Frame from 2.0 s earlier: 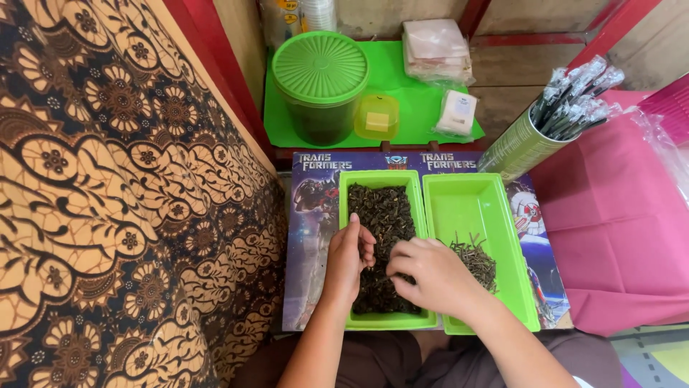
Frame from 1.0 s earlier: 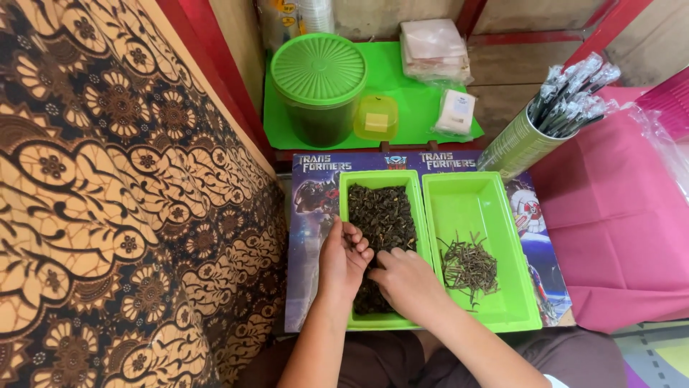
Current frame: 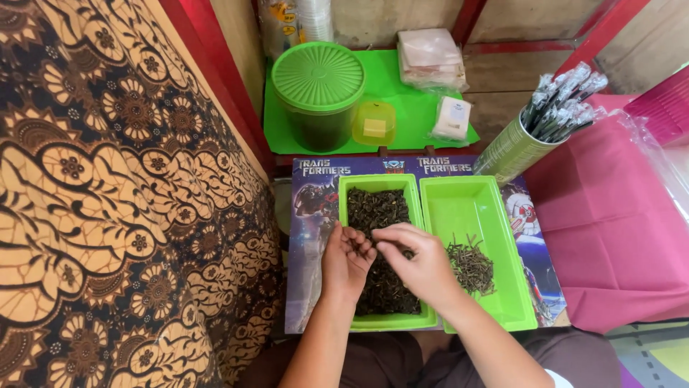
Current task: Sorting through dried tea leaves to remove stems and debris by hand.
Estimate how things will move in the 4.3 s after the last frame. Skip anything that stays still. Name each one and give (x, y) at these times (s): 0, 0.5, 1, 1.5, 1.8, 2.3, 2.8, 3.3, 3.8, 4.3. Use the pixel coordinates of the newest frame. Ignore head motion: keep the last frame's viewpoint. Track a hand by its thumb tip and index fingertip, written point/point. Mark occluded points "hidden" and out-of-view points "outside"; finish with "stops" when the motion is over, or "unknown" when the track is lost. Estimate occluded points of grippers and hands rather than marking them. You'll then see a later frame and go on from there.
right hand: (380, 244)/(371, 237) (393, 283)/(382, 263) (400, 254)/(386, 250) (412, 297)/(391, 290) (402, 292)/(390, 294) (405, 288)/(383, 288) (403, 288)/(397, 291) (394, 292)/(394, 298) (374, 259)/(364, 248) (391, 282)/(382, 284)

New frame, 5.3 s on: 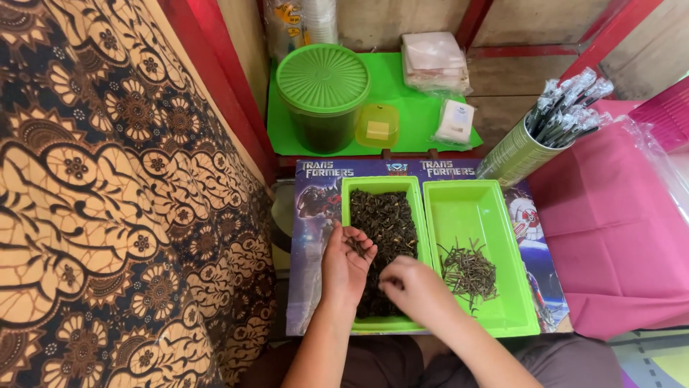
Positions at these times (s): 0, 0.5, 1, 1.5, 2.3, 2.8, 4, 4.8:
small bunch of dried tea stems: (356, 247) (356, 247) (356, 247) (370, 250) (353, 248) stops
left hand: (337, 224)/(353, 233) (339, 224)/(353, 237) (339, 223)/(353, 236) (365, 225)/(376, 237) (341, 223)/(353, 240) stops
right hand: (385, 285)/(378, 285) (397, 250)/(384, 245) (399, 287)/(400, 286) (399, 258)/(389, 259) (400, 279)/(409, 286) (400, 285)/(402, 289) (392, 246)/(383, 243) (406, 297)/(385, 291)

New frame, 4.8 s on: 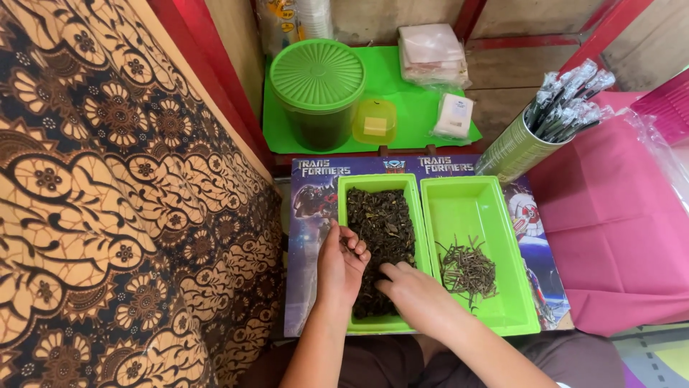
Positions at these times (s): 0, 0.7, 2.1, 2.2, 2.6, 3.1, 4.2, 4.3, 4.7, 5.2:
right hand: (404, 297)/(382, 290) (395, 278)/(388, 277) (404, 281)/(392, 272) (406, 280)/(391, 272) (370, 301)/(360, 254) (374, 276)/(367, 249) (365, 263)/(352, 227) (367, 277)/(354, 232) (373, 271)/(359, 246) (383, 243)/(372, 235)

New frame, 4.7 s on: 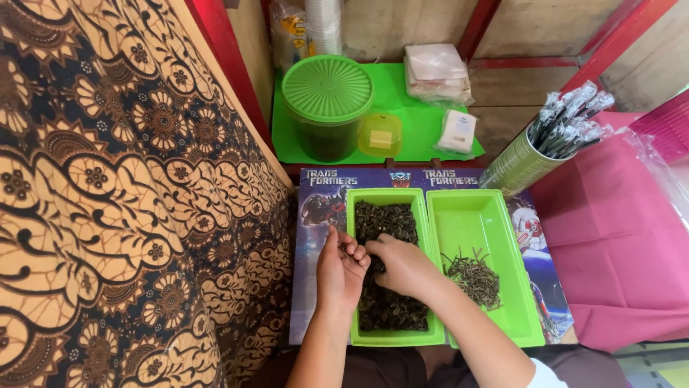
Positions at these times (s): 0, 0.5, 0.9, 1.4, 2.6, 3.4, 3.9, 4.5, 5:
right hand: (380, 280)/(366, 255) (391, 252)/(381, 244) (403, 270)/(381, 272) (410, 289)/(381, 259) (385, 237)/(381, 221) (408, 310)/(379, 295) (412, 235)/(388, 228) (384, 240)/(380, 231) (378, 229)/(376, 233)

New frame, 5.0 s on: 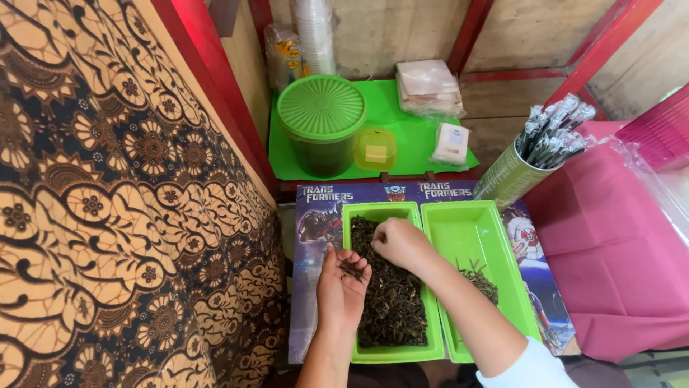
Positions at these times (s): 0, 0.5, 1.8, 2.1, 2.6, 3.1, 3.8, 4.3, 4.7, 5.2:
right hand: (373, 243)/(371, 247) (376, 250)/(379, 253) (360, 261)/(351, 258) (383, 244)/(369, 239) (383, 254)/(380, 247) (394, 256)/(380, 250) (384, 258)/(378, 261) (390, 254)/(379, 250) (362, 269)/(350, 266) (396, 254)/(382, 250)

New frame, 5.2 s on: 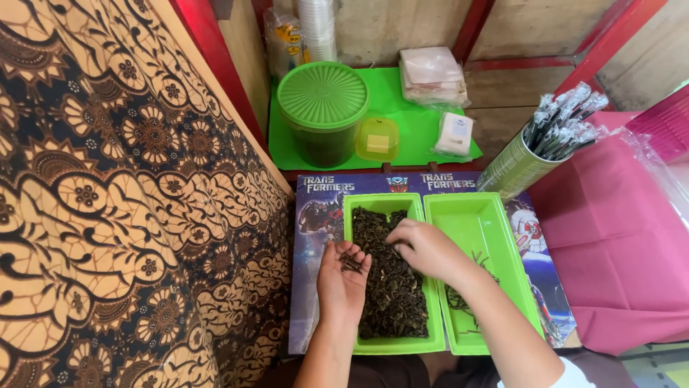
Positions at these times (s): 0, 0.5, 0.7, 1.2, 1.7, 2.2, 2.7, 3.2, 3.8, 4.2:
right hand: (400, 246)/(385, 242) (390, 246)/(374, 229) (388, 238)/(378, 226) (386, 223)/(383, 220) (398, 286)/(384, 238) (388, 253)/(372, 229) (386, 237)/(374, 234) (401, 264)/(386, 257) (380, 264)/(372, 261) (380, 278)/(374, 277)

